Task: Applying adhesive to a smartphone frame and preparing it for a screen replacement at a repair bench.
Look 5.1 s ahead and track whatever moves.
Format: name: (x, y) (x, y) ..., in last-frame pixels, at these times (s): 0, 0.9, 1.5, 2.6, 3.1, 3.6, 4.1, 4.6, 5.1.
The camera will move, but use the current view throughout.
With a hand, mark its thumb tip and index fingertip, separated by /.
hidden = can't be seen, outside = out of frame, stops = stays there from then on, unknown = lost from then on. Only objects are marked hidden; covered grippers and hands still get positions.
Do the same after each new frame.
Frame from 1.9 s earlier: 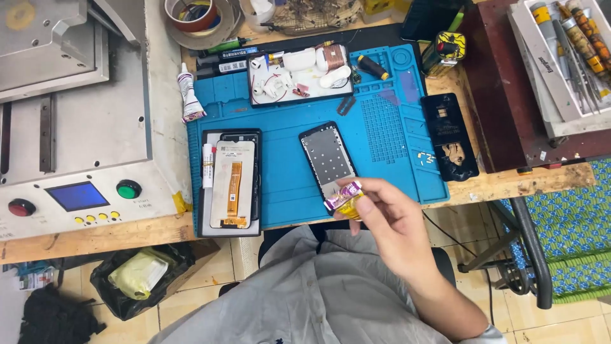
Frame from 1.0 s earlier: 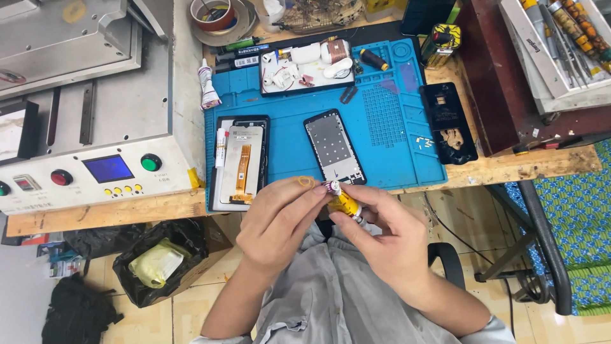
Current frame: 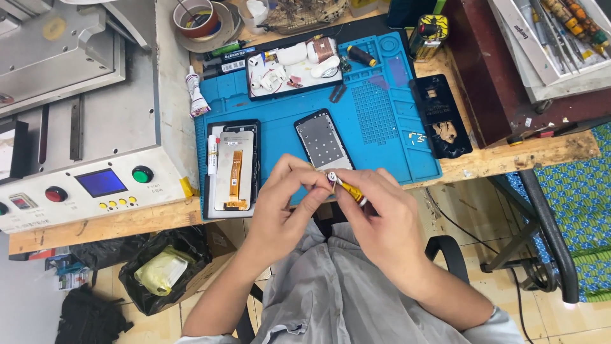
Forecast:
yellow and purple glue tube: (348, 189) (362, 184) (346, 211) (289, 231) (294, 226) (298, 215) (307, 223) (318, 208) (318, 208)
yellow rubber band: (315, 178) (330, 202) (290, 189) hidden (289, 217) (292, 196) (289, 170) stops
yellow rubber band: hidden hidden hidden hidden (258, 218) (254, 205) (263, 201) (272, 197) (264, 207)
left hand: (325, 185)/(328, 188) (315, 208)/(316, 215) (268, 192)/(269, 195) (202, 256)/(204, 243) (287, 236)/(279, 223) (286, 216)/(285, 208) (299, 226)/(294, 210) (306, 211)/(303, 199) (300, 216)/(294, 202)
right hand: (339, 184)/(330, 173) (356, 185)/(347, 177) (332, 217)/(326, 210) (290, 234)/(282, 222) (291, 223)/(282, 219) (300, 222)/(298, 209) (311, 218)/(303, 207) (308, 211)/(302, 197) (306, 213)/(310, 199)

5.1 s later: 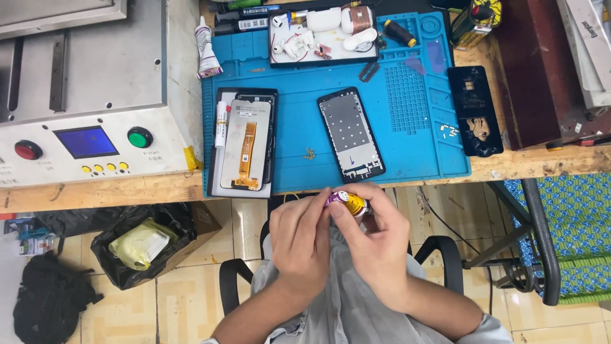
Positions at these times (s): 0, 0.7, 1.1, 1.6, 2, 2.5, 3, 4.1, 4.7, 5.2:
yellow and purple glue tube: (349, 202) (354, 215) (343, 227) (376, 192) (389, 185) (388, 196) (360, 207) (345, 257) (386, 213) (366, 186)
yellow rubber band: (290, 196) hidden hidden (340, 203) (346, 204) (351, 208) (341, 207) hidden (350, 217) (351, 206)
left hand: (330, 209)/(325, 193) (285, 204)/(311, 191) (325, 221)/(324, 203) (323, 225)/(327, 216) (303, 250)/(316, 231) (317, 213)/(325, 226) (342, 224)/(335, 218) (337, 225)/(349, 239) (335, 225)/(335, 236) (342, 218)/(341, 228)
right hand: (334, 206)/(338, 191) (334, 229)/(345, 180) (327, 241)/(322, 187) (359, 199)/(365, 186) (376, 187)/(383, 175) (404, 188)/(401, 190) (366, 193)/(357, 200) (329, 274)/(334, 248) (378, 224)/(369, 189) (369, 176)/(370, 173)

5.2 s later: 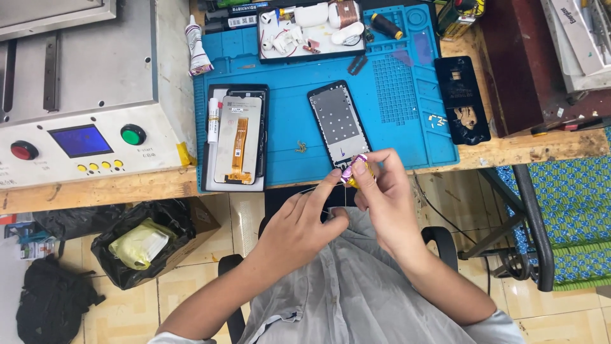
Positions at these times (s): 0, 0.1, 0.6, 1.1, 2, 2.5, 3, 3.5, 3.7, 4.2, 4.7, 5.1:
yellow and purple glue tube: (356, 173) (358, 172) (338, 204) (350, 237) (363, 190) (349, 198) (349, 193) (349, 190) (386, 199) (380, 182) (353, 189) (361, 197)
yellow rubber band: (342, 193) (343, 194) (327, 200) (329, 236) (349, 183) hidden hidden hidden hidden hidden hidden hidden
left hand: (333, 204)/(333, 214) (337, 204)/(337, 214) (338, 224)/(341, 221) (324, 206)/(314, 229) (336, 201)/(335, 195) (341, 213)/(332, 217) unknown
right hand: (359, 164)/(361, 161) (358, 165)/(361, 161) (338, 195)/(335, 192) (339, 255)/(340, 220) (369, 177)/(352, 166) (346, 199)/(343, 187) (377, 234)/(362, 213) (375, 204)/(384, 210) (367, 203)/(367, 192) (385, 168)/(377, 165) (356, 190)/(351, 181) (365, 200)/(348, 192)

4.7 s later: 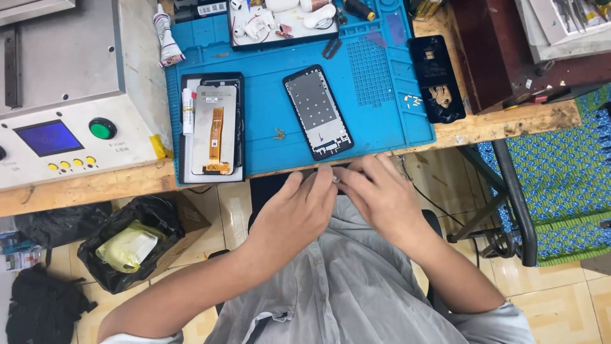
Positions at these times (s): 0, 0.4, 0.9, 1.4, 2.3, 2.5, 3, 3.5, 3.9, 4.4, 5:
yellow and purple glue tube: (337, 181) (345, 188) (339, 180) (332, 172) (357, 149) (372, 128) (387, 90) (365, 101) (361, 115) (356, 137) (351, 147)
small white glue cap: hidden hidden hidden hidden (334, 167) (313, 147) (269, 106) stops
left hand: (323, 191)/(320, 191) (334, 201)/(330, 200) (331, 215)/(333, 197) (360, 246)/(340, 195) (336, 172)/(322, 172) (333, 158)/(318, 160) (268, 108)/(265, 94) (328, 122)/(316, 89) (326, 130)/(327, 115) (324, 127)/(323, 118) (318, 135)/(318, 127)
right hand: (340, 181)/(335, 173) (348, 191)/(332, 183) (359, 190)/(338, 169) (322, 172)/(327, 156) (347, 158)/(337, 148) (371, 135)/(360, 128) (390, 91)/(376, 90) (369, 107)/(358, 100) (363, 128)/(354, 115) (347, 150)/(351, 129) (344, 163)/(348, 143)

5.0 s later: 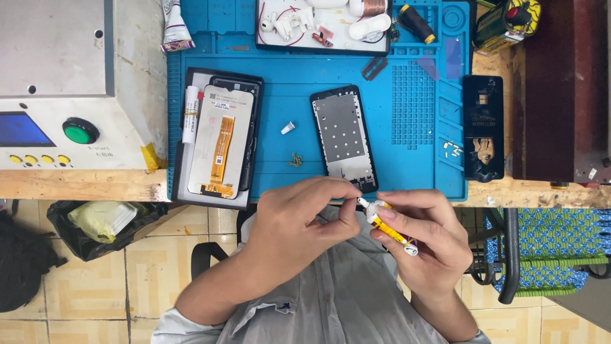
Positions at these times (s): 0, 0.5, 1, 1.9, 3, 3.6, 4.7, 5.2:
yellow and purple glue tube: (387, 225) (386, 233) (391, 231) (400, 198) (400, 177) (410, 135) (384, 142) (383, 140)
black smartphone frame: (344, 140) (344, 140) (344, 140) (344, 140) (334, 154) (335, 184) (341, 196) (343, 198)
left hand: (349, 199)/(353, 198) (351, 215)/(352, 208) (353, 221)/(354, 211) (4, 251)/(34, 253) (344, 210)/(336, 176) (326, 216)/(333, 205) (327, 231)/(342, 219) (323, 240)/(342, 223)
right hand: (371, 233)/(382, 214) (370, 245)/(383, 235) (385, 245)/(394, 231) (426, 194)/(393, 183) (423, 171)/(394, 166) (400, 142)/(405, 121) (378, 146)/(390, 132) (377, 143)/(388, 131)

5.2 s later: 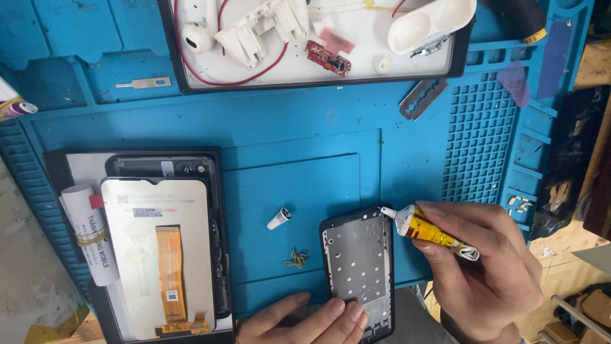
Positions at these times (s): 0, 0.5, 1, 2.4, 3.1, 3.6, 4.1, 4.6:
yellow and purple glue tube: (429, 231) (432, 232) (435, 231) (437, 234) (425, 249) (421, 257) (416, 257) (417, 261)
black smartphone frame: (358, 275) (363, 277) (366, 279) (372, 279) (380, 284) (381, 290) stops
left hand: (338, 332)/(364, 322) (358, 337)/(374, 323) (360, 342)/(375, 325) outside/(385, 328) outside/(399, 334) stops
right hand: (420, 237)/(435, 210) (426, 237)/(439, 211) (428, 236)/(442, 215) (426, 238)/(444, 219) (417, 252)/(437, 235) (414, 257)/(432, 242) (410, 262)/(432, 247) (413, 265)/(433, 253)

